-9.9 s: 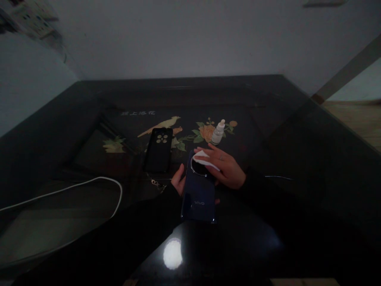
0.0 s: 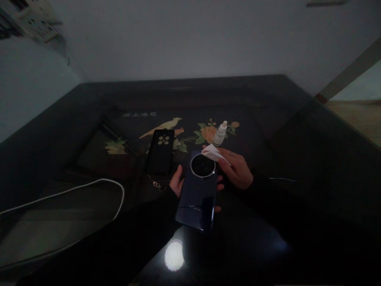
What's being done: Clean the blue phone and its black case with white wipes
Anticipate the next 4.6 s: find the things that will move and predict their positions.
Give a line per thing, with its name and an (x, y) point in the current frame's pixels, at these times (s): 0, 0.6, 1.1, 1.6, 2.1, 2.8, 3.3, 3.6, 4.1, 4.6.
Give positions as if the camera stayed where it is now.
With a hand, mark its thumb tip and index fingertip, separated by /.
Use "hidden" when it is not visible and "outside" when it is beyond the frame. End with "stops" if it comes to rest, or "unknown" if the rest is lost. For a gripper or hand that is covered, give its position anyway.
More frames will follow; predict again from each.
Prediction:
blue smartphone: (198, 189) (193, 181) (195, 182) (198, 183) (194, 168) (207, 168) (210, 168) (212, 166) (208, 167) (202, 170)
black phone case: (160, 152) (160, 152) (160, 152) (160, 152) (160, 152) (165, 153) (162, 153) (170, 155) (185, 162) (197, 169)
folded white wipe: (213, 153) (225, 150) (231, 150) (240, 159) (245, 159) stops
left hand: (182, 165)/(212, 168) (178, 162)/(204, 162) (181, 163)/(207, 164) (181, 162)/(209, 165) (192, 156)/(186, 143) (168, 146)/(167, 131) (153, 151)/(148, 137) (163, 155)/(162, 146) (194, 167)/(188, 151) (199, 173)/(191, 155)
right hand: (219, 161)/(204, 153) (231, 153)/(222, 144) (242, 158)/(227, 152) (244, 169)/(237, 158) (198, 196)/(199, 161) (225, 166)/(225, 144) (226, 163)/(220, 147) (228, 164)/(224, 146) (223, 166)/(220, 149) (213, 172)/(218, 150)

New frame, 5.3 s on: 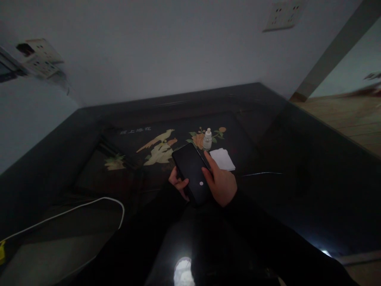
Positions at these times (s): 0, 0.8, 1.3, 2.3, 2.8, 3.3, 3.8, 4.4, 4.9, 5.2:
blue smartphone: (193, 173) (186, 169) (186, 169) (200, 189) (202, 191) (201, 190) (190, 163) stops
black phone case: (192, 173) (186, 169) (186, 169) (200, 188) (203, 191) (202, 190) (190, 163) stops
left hand: (191, 178)/(183, 163) (183, 171)/(178, 160) (181, 171)/(179, 159) (196, 185)/(190, 162) (201, 191)/(195, 165) (200, 185)/(192, 163) (189, 156)/(178, 145) (185, 157)/(177, 147) stops
right hand: (204, 169)/(206, 152) (202, 172)/(203, 157) (198, 189)/(197, 188) (215, 160)/(209, 163) (216, 162)/(212, 166) (214, 162)/(209, 160) (199, 174)/(200, 158) (198, 170)/(198, 156) (196, 169)/(198, 156) (196, 168)/(198, 158)

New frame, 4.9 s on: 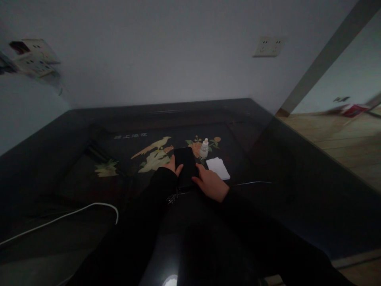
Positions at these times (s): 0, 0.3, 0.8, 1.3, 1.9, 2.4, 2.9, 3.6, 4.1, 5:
folded white wipe: (218, 168) (218, 168) (219, 158) (213, 165) (209, 167) (210, 169) (208, 164) stops
left hand: (182, 164)/(172, 155) (182, 165)/(173, 155) (182, 166)/(172, 155) (184, 167)/(175, 154) (185, 169)/(177, 155) (180, 168)/(176, 155) (139, 159)/(145, 164) (154, 157)/(158, 164) (154, 159)/(160, 166) (160, 162)/(165, 169)
right hand: (193, 177)/(196, 164) (193, 177)/(196, 167) (222, 164)/(216, 158) (218, 174)/(212, 169) (209, 179)/(203, 171) (215, 172)/(211, 166) (256, 150)/(255, 147) (252, 149)/(252, 153) (256, 150)/(255, 159) (250, 150)/(249, 157)

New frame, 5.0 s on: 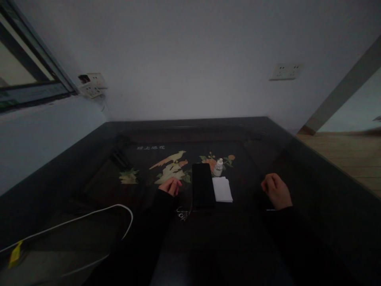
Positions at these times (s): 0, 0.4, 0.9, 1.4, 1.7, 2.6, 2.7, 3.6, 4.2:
left hand: (178, 179)/(181, 185) (181, 181)/(184, 187) (193, 188)/(193, 178) (203, 208)/(192, 176) stops
right hand: (267, 176)/(265, 182) (259, 176)/(259, 185) (219, 184)/(212, 179) (215, 187)/(211, 175) (215, 190)/(211, 177) (214, 191)/(210, 177) (214, 191)/(210, 177) (214, 192)/(209, 176) (212, 195)/(209, 178)

